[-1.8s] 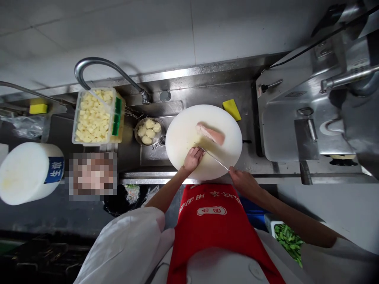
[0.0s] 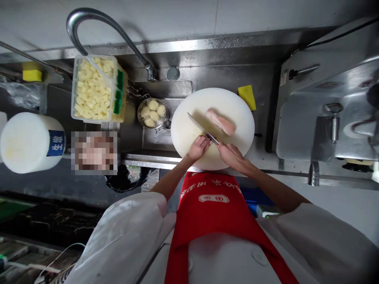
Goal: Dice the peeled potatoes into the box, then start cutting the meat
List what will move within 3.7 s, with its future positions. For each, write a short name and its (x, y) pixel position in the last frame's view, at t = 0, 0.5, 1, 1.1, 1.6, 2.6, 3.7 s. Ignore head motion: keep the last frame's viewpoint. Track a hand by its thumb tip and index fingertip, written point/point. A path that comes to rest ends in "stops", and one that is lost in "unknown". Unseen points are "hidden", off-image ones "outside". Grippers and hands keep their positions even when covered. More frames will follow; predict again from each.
steel kitchen knife: (205, 131) (205, 130) (221, 148) (216, 142) (221, 147) (199, 126) (217, 147)
right hand: (222, 149)/(222, 148) (217, 146)/(218, 145) (234, 165)/(237, 164) (228, 159)/(230, 159) (233, 162)/(235, 163) (213, 144)/(215, 144) (228, 163)/(231, 163)

